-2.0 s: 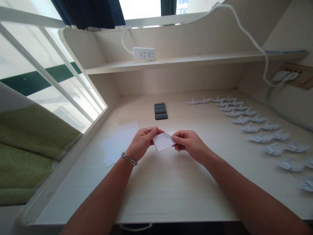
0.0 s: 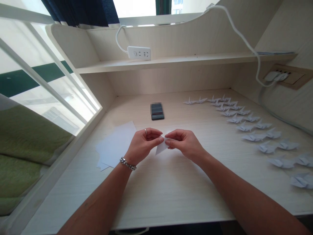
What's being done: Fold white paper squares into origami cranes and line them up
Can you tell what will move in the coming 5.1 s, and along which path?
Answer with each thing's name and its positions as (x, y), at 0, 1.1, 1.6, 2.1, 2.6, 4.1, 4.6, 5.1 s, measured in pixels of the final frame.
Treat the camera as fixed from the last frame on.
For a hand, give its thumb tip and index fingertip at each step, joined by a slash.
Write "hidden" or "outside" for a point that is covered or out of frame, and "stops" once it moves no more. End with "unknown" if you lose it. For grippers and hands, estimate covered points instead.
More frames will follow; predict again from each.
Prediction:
white paper square being folded: (162, 145) (162, 143) (162, 142) (163, 140) (169, 143) (163, 140) (163, 133) (163, 133)
left hand: (164, 140)/(162, 135) (163, 137)/(161, 135) (161, 137)/(160, 134) (160, 136)/(161, 132) (164, 140)/(163, 138) (162, 138)/(158, 132) (163, 140)/(158, 125) (163, 139)/(158, 124)
right hand: (165, 142)/(165, 138) (167, 149)/(163, 137) (169, 147)/(163, 136) (168, 138)/(166, 136) (166, 137)/(169, 146) (170, 135)/(168, 130) (168, 139)/(166, 130) (167, 137)/(165, 132)

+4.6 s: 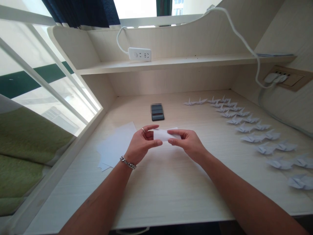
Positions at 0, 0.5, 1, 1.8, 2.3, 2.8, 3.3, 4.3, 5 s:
white paper square being folded: (164, 134) (163, 135) (164, 136) (165, 136) (167, 142) (176, 155) (176, 154) (175, 150) (174, 150)
left hand: (163, 141)/(159, 127) (164, 141)/(159, 125) (162, 138)/(159, 127) (161, 136)/(152, 125) (165, 142)/(159, 132) (175, 174)/(180, 164) (174, 170)/(178, 161) (167, 147)/(163, 143) (166, 147)/(162, 145)
right hand: (168, 141)/(167, 131) (167, 138)/(165, 133) (165, 144)/(164, 133) (171, 132)/(172, 137) (173, 154)/(169, 142) (191, 162)/(177, 156) (189, 161)/(178, 161) (182, 147)/(186, 145) (183, 146)/(189, 148)

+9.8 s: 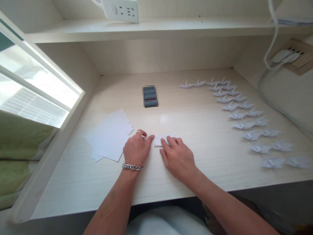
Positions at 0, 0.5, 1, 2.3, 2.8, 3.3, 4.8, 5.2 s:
white paper square being folded: (165, 140) (165, 141) (167, 141) (172, 141) (165, 136) (160, 137) (158, 133) (157, 130)
left hand: (152, 137)/(147, 138) (161, 156)/(166, 142) (168, 159)/(169, 146) (164, 149)/(164, 151) (161, 133)/(161, 135) (156, 128)/(157, 130) (158, 135)/(156, 131) (155, 133)/(154, 129)
right hand: (163, 149)/(161, 140) (164, 150)/(162, 140) (172, 156)/(173, 142) (179, 153)/(176, 146) (175, 135)/(172, 137) (162, 130)/(162, 133) (164, 130)/(164, 125) (164, 127)/(164, 119)

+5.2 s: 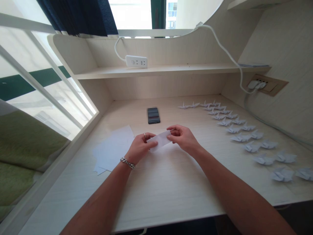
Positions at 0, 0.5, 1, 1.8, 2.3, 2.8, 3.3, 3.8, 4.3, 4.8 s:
white paper square being folded: (160, 140) (158, 141) (159, 134) (159, 148) (159, 149) (157, 149) (159, 150) (160, 144) (161, 143) (162, 144)
left hand: (159, 142)/(158, 139) (158, 139)/(157, 140) (152, 132)/(154, 136) (160, 143)/(160, 143) (162, 144)/(161, 141) (161, 142)/(160, 140) (162, 143)/(162, 143) (156, 145)/(155, 138) (160, 151)/(159, 138) (160, 152)/(160, 142)
right hand: (167, 137)/(166, 130) (167, 136)/(166, 131) (162, 138)/(160, 141) (164, 142)/(167, 143) (167, 142)/(162, 142) (167, 142)/(162, 138) (166, 143)/(162, 140) (169, 139)/(165, 137) (169, 138)/(166, 136) (167, 141)/(166, 139)

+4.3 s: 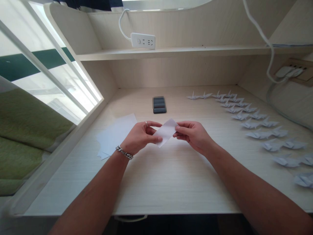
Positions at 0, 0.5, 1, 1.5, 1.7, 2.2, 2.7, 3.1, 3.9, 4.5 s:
white paper square being folded: (165, 133) (167, 134) (168, 130) (165, 137) (163, 139) (161, 141) stops
left hand: (164, 141)/(163, 128) (164, 142)/(164, 131) (164, 133)/(158, 133) (167, 136)/(165, 136) (167, 135)/(164, 136) (167, 134)/(167, 133) (166, 134)/(166, 135) (166, 134)/(166, 134) (169, 138)/(167, 134) (164, 131)/(165, 127)
right hand: (175, 128)/(172, 126) (172, 131)/(171, 129) (171, 131)/(172, 130) (168, 137)/(169, 138) (168, 135)/(169, 137) (171, 135)/(168, 130) (173, 134)/(169, 131) (170, 135)/(167, 132) (167, 136)/(167, 136) (167, 135)/(167, 134)

